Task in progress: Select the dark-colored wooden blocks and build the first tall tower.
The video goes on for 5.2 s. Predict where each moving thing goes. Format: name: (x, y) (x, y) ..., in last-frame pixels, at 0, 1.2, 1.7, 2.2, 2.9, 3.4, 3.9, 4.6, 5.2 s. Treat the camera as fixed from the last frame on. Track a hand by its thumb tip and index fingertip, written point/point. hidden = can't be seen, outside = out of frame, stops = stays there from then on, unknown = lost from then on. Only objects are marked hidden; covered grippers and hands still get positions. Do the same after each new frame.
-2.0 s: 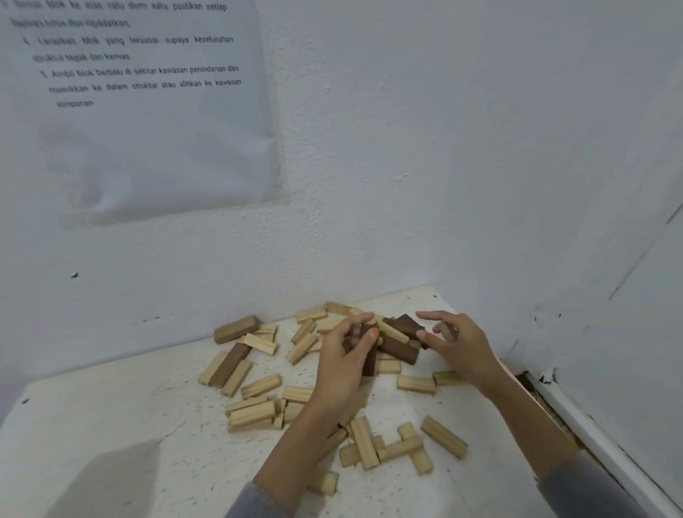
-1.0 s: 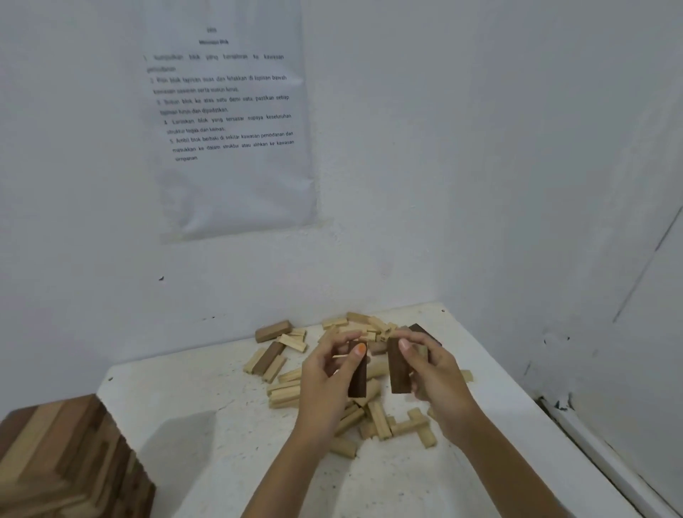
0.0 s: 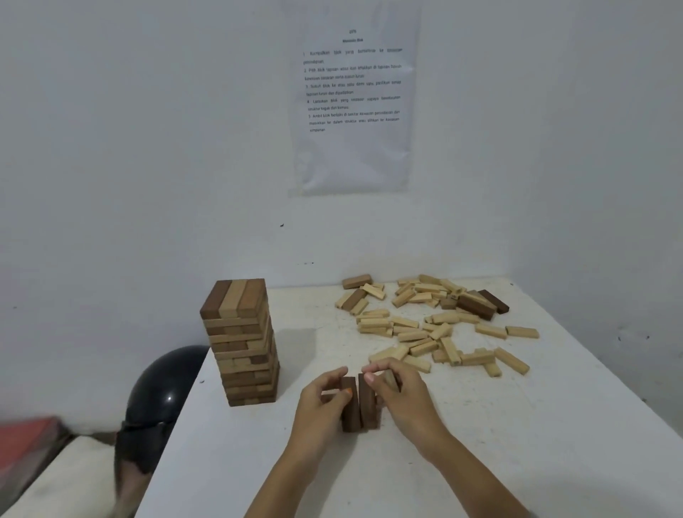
dark brown wooden block: (350, 405) (349, 412) (366, 413) (368, 413) (368, 412) (367, 412) (367, 413) (374, 370) (271, 273)
dark brown wooden block: (368, 401) (363, 403) (365, 397) (365, 396) (367, 396) (366, 396) (365, 397) (368, 352) (267, 256)
tan wooden block: (391, 382) (376, 396) (364, 382) (363, 382) (364, 382) (364, 382) (363, 382) (362, 336) (263, 243)
left hand: (346, 387)/(353, 367) (343, 407)/(343, 370) (354, 422)/(328, 372) (356, 422)/(331, 367) (358, 425)/(361, 389) (356, 422)/(358, 393) (357, 423)/(354, 384) (366, 388)/(354, 333) (254, 286)/(230, 225)
right hand: (367, 375)/(362, 374) (362, 420)/(368, 366) (375, 412)/(375, 357) (383, 423)/(391, 383) (376, 419)/(369, 395) (381, 420)/(371, 395) (380, 421)/(370, 391) (392, 382)/(382, 328) (291, 282)/(298, 231)

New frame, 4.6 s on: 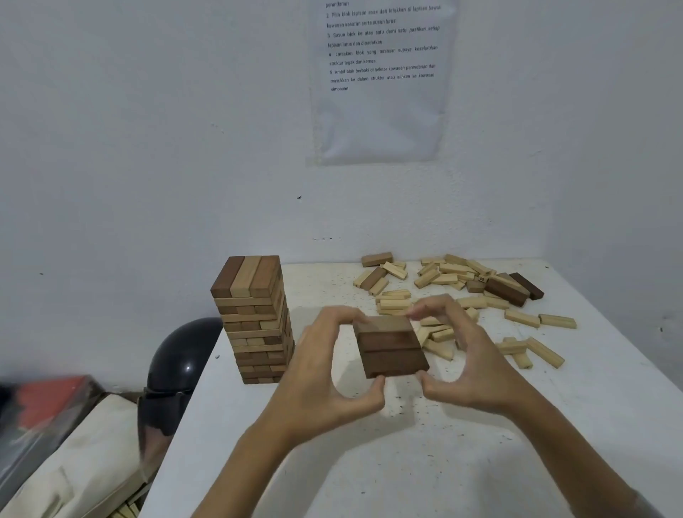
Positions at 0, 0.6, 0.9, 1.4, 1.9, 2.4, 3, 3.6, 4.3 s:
dark brown wooden block: (395, 362) (284, 254) (243, 249) (243, 275) stops
dark brown wooden block: (388, 342) (280, 234) (246, 235) (247, 262) stops
tan wooden block: (383, 324) (275, 219) (245, 223) (248, 250) stops
left hand: (386, 381)/(374, 322) (264, 268)/(238, 198) (225, 262)/(201, 204) (227, 287)/(216, 231) (227, 290)/(217, 234) (187, 254)/(225, 249) (207, 246)/(258, 253) (272, 240)/(288, 219) (466, 284)/(479, 282)
right hand: (415, 375)/(405, 316) (306, 264)/(315, 206) (262, 262)/(280, 206) (252, 284)/(273, 232) (249, 285)/(272, 235) (277, 235)/(287, 236) (262, 243)/(264, 252) (341, 245)/(328, 227) (516, 288)/(502, 279)

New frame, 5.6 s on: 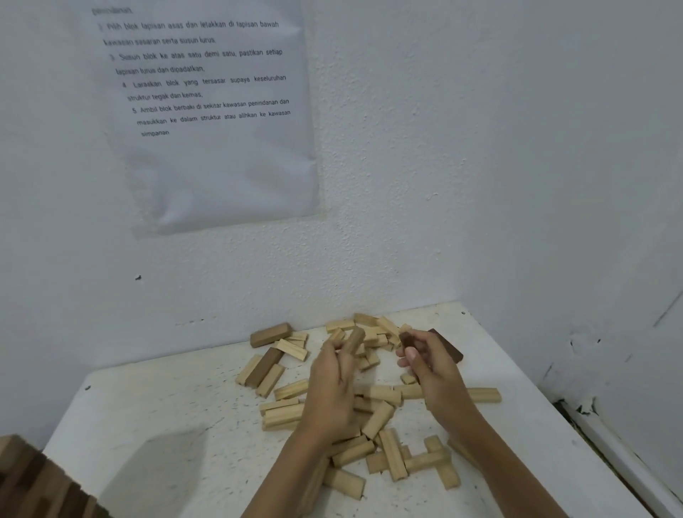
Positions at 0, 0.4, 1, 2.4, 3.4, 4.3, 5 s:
tan wooden block: (351, 344) (240, 351) (204, 378) outside outside outside outside
dark brown wooden block: (411, 344) (319, 350) (286, 351) outside outside outside outside
medium brown wooden block: (264, 367) (264, 367) (263, 368) outside outside stops
left hand: (347, 349)/(357, 347) (244, 343)/(261, 358) (205, 369)/(209, 361) outside outside outside outside
right hand: (407, 349)/(399, 334) (297, 356)/(290, 346) (278, 358)/(259, 348) outside/(250, 517) outside outside outside

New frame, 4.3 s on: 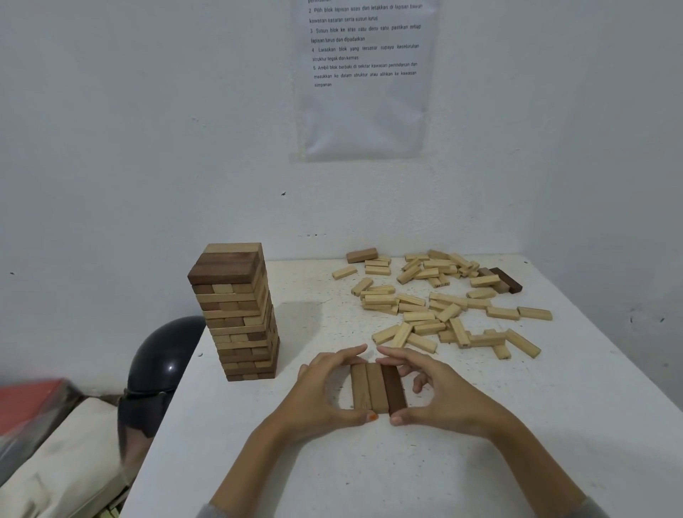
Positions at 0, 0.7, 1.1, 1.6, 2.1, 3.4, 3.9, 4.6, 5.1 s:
tan wooden block: (361, 387) (362, 389) (362, 390) (362, 391) (368, 373) (203, 250) stops
dark brown wooden block: (394, 388) (395, 388) (395, 389) (395, 390) (406, 371) (244, 248) stops
medium brown wooden block: (377, 388) (379, 389) (378, 391) (378, 392) (387, 372) (222, 248) (222, 249) stops
left hand: (376, 414)/(367, 345) (378, 419)/(371, 351) (378, 418)/(371, 350) (378, 420)/(370, 350) (385, 405)/(374, 321) (212, 264)/(218, 207) (212, 262)/(221, 208) (213, 278)/(222, 217) (215, 273)/(225, 220)
right hand: (388, 420)/(378, 346) (382, 420)/(379, 350) (385, 418)/(380, 347) (382, 422)/(381, 344) (396, 408)/(392, 326) (216, 268)/(229, 204) (214, 270)/(229, 208) (218, 278)/(231, 211) (217, 277)/(234, 210)

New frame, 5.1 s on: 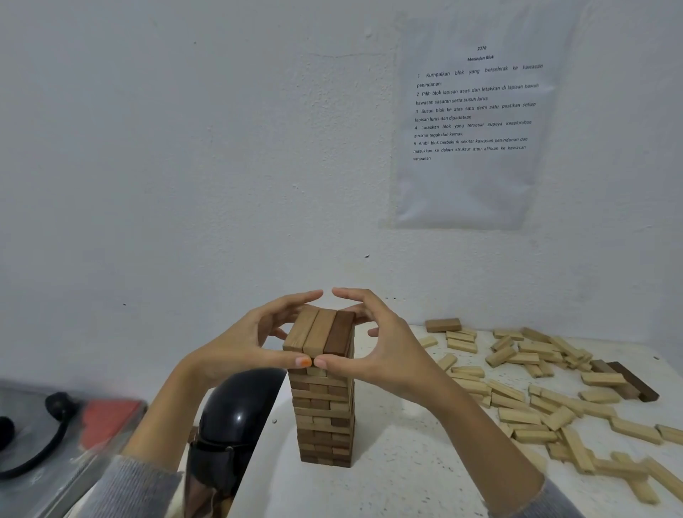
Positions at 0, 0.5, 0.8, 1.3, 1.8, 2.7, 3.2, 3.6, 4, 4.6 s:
grayish tan wooden block: (616, 380) (616, 380) (616, 380) (616, 380) (616, 380) (615, 359) (512, 341) (483, 341) (455, 340) (415, 339)
dark brown wooden block: (634, 381) (634, 381) (634, 381) (634, 381) (634, 381) (637, 375) (566, 337) (471, 324) (453, 327) (460, 328)
left hand: (314, 359)/(320, 294) (274, 278)/(289, 263) (385, 285)/(405, 291) (572, 369)/(585, 385) (636, 372)/(625, 366) (644, 372)/(616, 354) (504, 312)/(522, 334) (432, 322)/(449, 325) (425, 325)/(442, 329) (410, 328)/(419, 320)
right hand: (313, 360)/(333, 288) (365, 304)/(363, 282) (443, 315)/(428, 312) (629, 393)/(616, 384) (667, 388)/(654, 373) (621, 384)/(620, 360) (548, 348)/(545, 338) (449, 329)/(450, 316) (435, 328)/(442, 316) (444, 322)/(446, 318)

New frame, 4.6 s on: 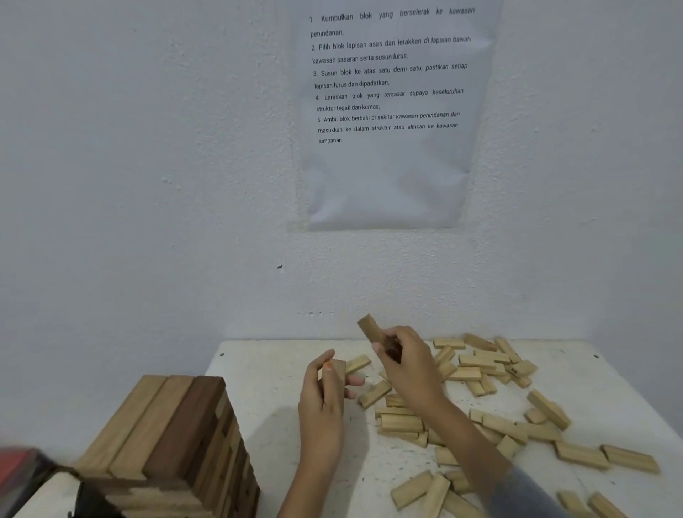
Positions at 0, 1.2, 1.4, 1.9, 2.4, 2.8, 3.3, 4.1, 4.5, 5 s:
grayish tan wooden block: (336, 374) outside outside outside outside outside outside outside outside outside
dark brown wooden block: (393, 348) outside outside outside outside outside outside outside outside outside
medium brown wooden block: (375, 332) outside outside outside outside outside outside outside outside outside
left hand: (328, 361)/(340, 348) outside/(354, 516) outside outside outside outside outside outside outside outside
right hand: (376, 341)/(379, 335) outside outside outside outside outside outside outside outside outside

